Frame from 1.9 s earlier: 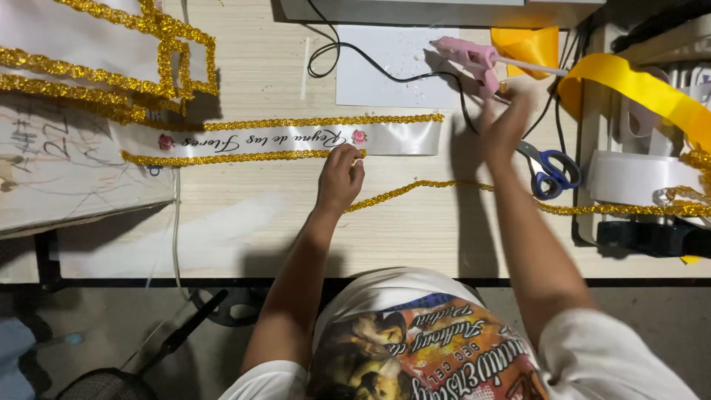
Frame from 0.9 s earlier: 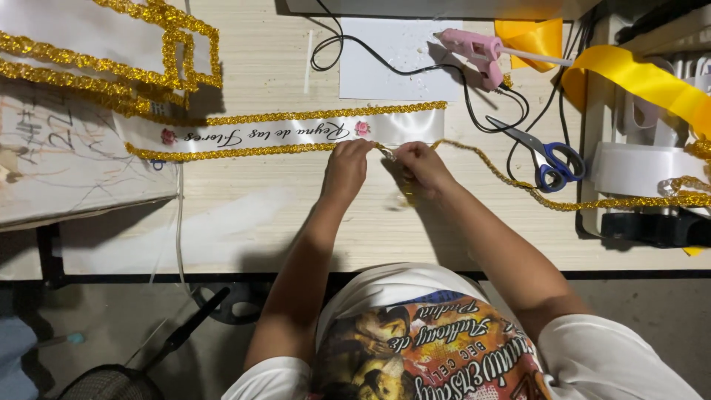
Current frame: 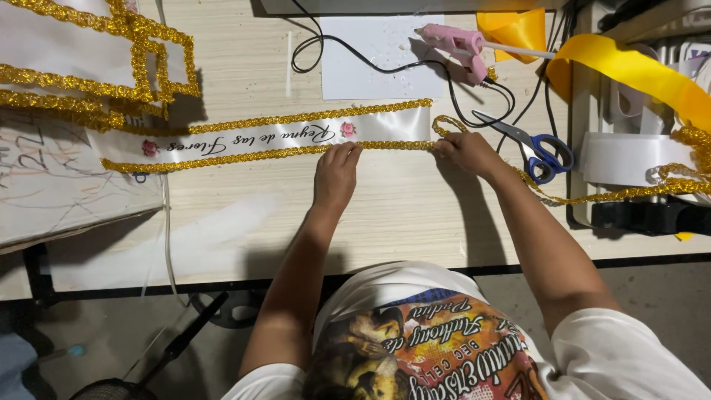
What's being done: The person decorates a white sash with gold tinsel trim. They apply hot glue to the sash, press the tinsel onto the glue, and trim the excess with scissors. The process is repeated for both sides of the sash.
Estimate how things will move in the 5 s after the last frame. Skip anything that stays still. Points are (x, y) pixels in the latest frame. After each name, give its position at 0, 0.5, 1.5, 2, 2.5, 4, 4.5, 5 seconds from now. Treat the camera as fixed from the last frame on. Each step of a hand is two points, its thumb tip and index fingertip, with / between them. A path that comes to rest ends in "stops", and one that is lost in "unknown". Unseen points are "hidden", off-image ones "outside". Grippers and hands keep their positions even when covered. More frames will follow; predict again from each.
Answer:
gold tinsel trim strand: (455, 127) (449, 120) (474, 122) (501, 126) (503, 135) stops
left hand: (353, 160)/(359, 147) (353, 160)/(359, 146) (378, 168)/(375, 143) (377, 168)/(374, 143) (376, 167)/(374, 142) (377, 168)/(371, 146) (375, 169)/(368, 144) (375, 168)/(365, 143)
right hand: (436, 144)/(438, 149) (433, 136)/(443, 146) (460, 131)/(470, 132) (531, 101)/(525, 116) (421, 156)/(419, 140) (393, 164)/(390, 147) (404, 163)/(401, 145) (415, 159)/(414, 141)

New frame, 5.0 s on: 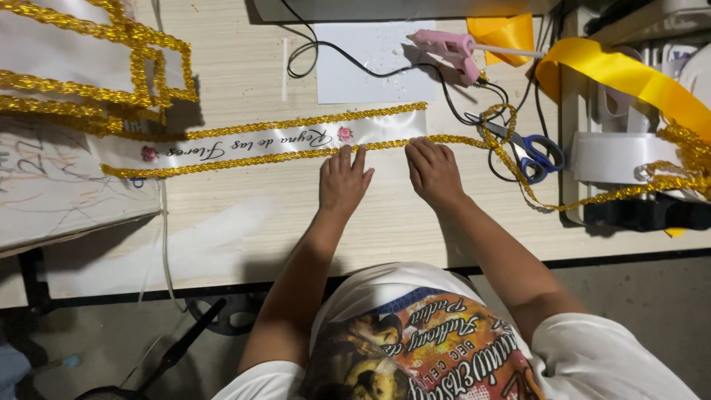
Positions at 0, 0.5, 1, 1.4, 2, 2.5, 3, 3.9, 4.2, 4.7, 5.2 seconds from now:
white printed sash: (263, 142) (263, 142) (263, 142) (263, 142) (267, 144) (271, 147) (276, 145) (280, 143) (276, 142) (284, 141) (289, 146)
left hand: (372, 171)/(362, 146) (377, 173)/(371, 147) (378, 173)/(372, 146) (379, 173)/(373, 148) (357, 167)/(356, 147) (353, 165)/(347, 146) (353, 177)/(354, 155) (318, 172)/(316, 154) (315, 160)/(305, 147) (418, 162)/(418, 149) (437, 151)/(435, 144)
right hand: (412, 160)/(410, 143) (421, 155)/(419, 142) (383, 172)/(378, 149) (403, 168)/(398, 150) (427, 165)/(421, 146) (426, 166)/(421, 148) (427, 165)/(423, 148) (456, 151)/(455, 145) (448, 157)/(455, 141) (442, 154)/(443, 144) (452, 138)/(451, 138)

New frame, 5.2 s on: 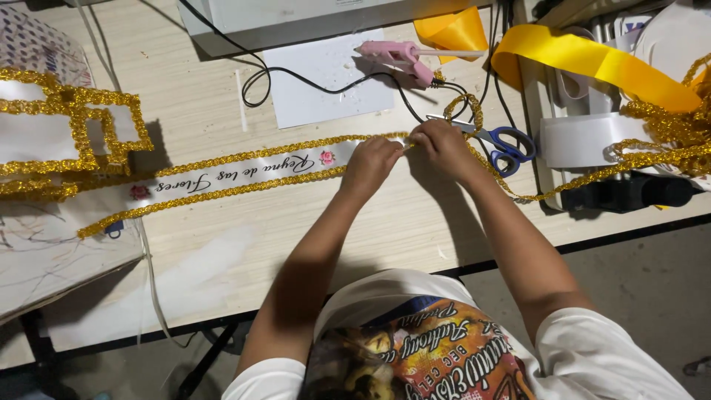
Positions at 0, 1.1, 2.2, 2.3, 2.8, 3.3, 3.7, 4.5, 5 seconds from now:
white printed sash: (249, 172) (251, 176) (255, 185) (255, 185) (256, 183) (257, 182) (256, 182) (256, 183) (262, 179)
gold tinsel trim strand: (469, 133) (433, 139) (425, 150) (425, 149) (422, 154) (420, 155) (419, 155) (419, 155) (423, 150)
left hand: (401, 154)/(398, 148) (370, 156)/(366, 146) (379, 160)/(376, 156) (379, 161)/(376, 158) (381, 172)/(369, 150) (379, 157)/(376, 154) (380, 160)/(376, 154) (374, 157)/(376, 148) (335, 137)/(346, 126)
right hand: (416, 138)/(414, 138) (409, 137)/(411, 127) (406, 141)/(411, 133) (406, 142)/(412, 135) (405, 146)/(407, 138) (403, 148)/(407, 138) (402, 147)/(406, 141) (402, 145)/(407, 140) (408, 137)/(413, 130)

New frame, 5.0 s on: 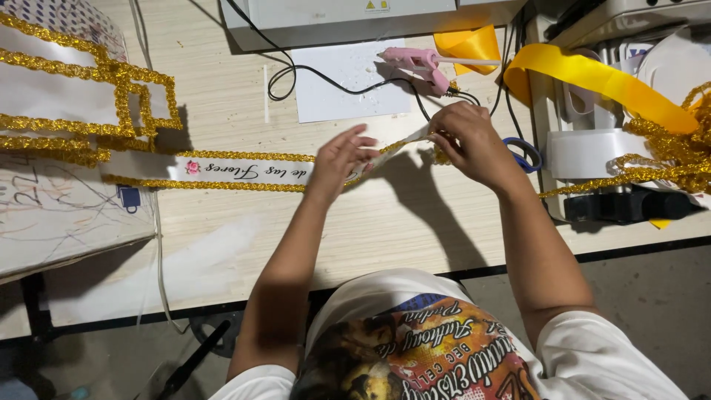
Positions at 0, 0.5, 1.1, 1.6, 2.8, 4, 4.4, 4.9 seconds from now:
left hand: (357, 138)/(368, 129) (413, 150)/(411, 129) (397, 155)/(394, 147) (392, 157)/(392, 148) (347, 144)/(349, 137) (371, 163)/(369, 160) (378, 170)/(372, 162) (368, 170)/(370, 154)
right hand: (430, 140)/(435, 135) (431, 138)/(435, 131) (443, 134)/(450, 128) (439, 136)/(447, 131) (449, 123)/(456, 118) (450, 125)/(455, 121) (450, 124)/(458, 119) (455, 121)/(460, 116)

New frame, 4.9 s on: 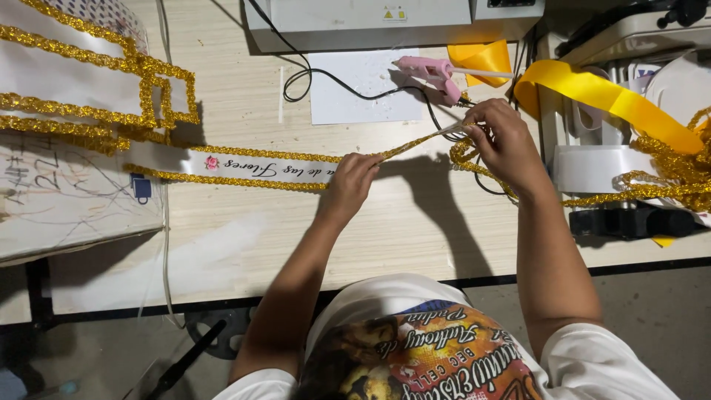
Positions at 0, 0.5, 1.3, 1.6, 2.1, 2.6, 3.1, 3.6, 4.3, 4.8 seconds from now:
white printed sash: (306, 171) (306, 173) (307, 175) (310, 174) (310, 178) (322, 173) (319, 167) (321, 171) (314, 173) (312, 171)
gold tinsel trim strand: (463, 156) (464, 157) (467, 157) (471, 157) (467, 159) (464, 161) (464, 159) (487, 168) (482, 142) (472, 146)
blue-handled scissors: (534, 163) (534, 163) (534, 163) (534, 163) (534, 163) (534, 163) (534, 163) (514, 157) (570, 168) (533, 192)
pink hot glue gun: (431, 72) (431, 72) (431, 72) (431, 72) (431, 72) (431, 72) (431, 72) (431, 72) (434, 50) (445, 51)
left hand: (376, 172)/(380, 157) (366, 165)/(375, 149) (412, 158)/(401, 144) (394, 151)/(397, 147) (317, 121)/(308, 115) (358, 124)/(353, 106) (433, 140)/(450, 164) (423, 141)/(423, 145) (416, 132)/(414, 128) (405, 129)/(403, 124)
right hand: (466, 128)/(471, 123) (465, 129)/(470, 126) (462, 129)/(467, 125) (468, 126)/(472, 125) (456, 120)/(463, 117) (460, 120)/(462, 120) (464, 164)/(459, 151) (523, 174)/(526, 162) (549, 175)/(583, 163) (506, 205)/(521, 184)

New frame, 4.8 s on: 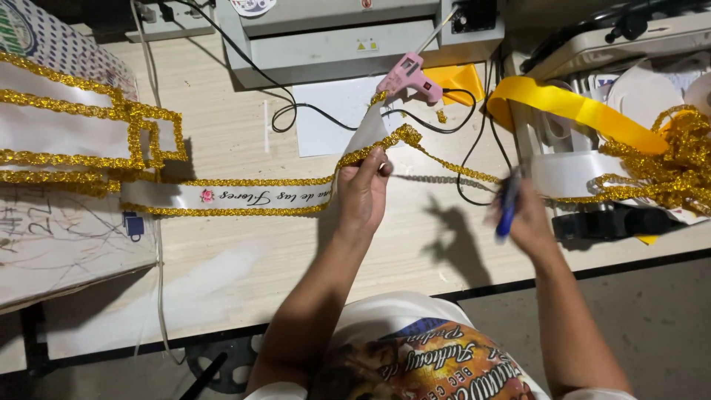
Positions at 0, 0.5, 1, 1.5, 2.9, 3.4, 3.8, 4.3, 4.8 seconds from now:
gold tinsel trim strand: (441, 162) (438, 171) (436, 174) (437, 177) (444, 185) (444, 188) (456, 154) stops
blue-handled scissors: (509, 200) (405, 209) (405, 206) (406, 202) (409, 201) (409, 199) (454, 176) (508, 155) (495, 153)
left hand: (376, 151)/(374, 146) (373, 154)/(381, 132) (377, 154)/(396, 146) (379, 155)/(391, 144) (394, 164)/(402, 163) (399, 169)/(406, 181) (381, 161)/(382, 152) (358, 157)/(357, 143) (413, 179)/(410, 173)
right hand: (485, 214)/(498, 193) (419, 259)/(394, 229) (418, 254)/(398, 224) (419, 252)/(399, 221) (421, 245)/(399, 224) (421, 239)/(398, 220) (441, 201)/(433, 189) (507, 180)/(520, 163) (497, 178)/(512, 167)

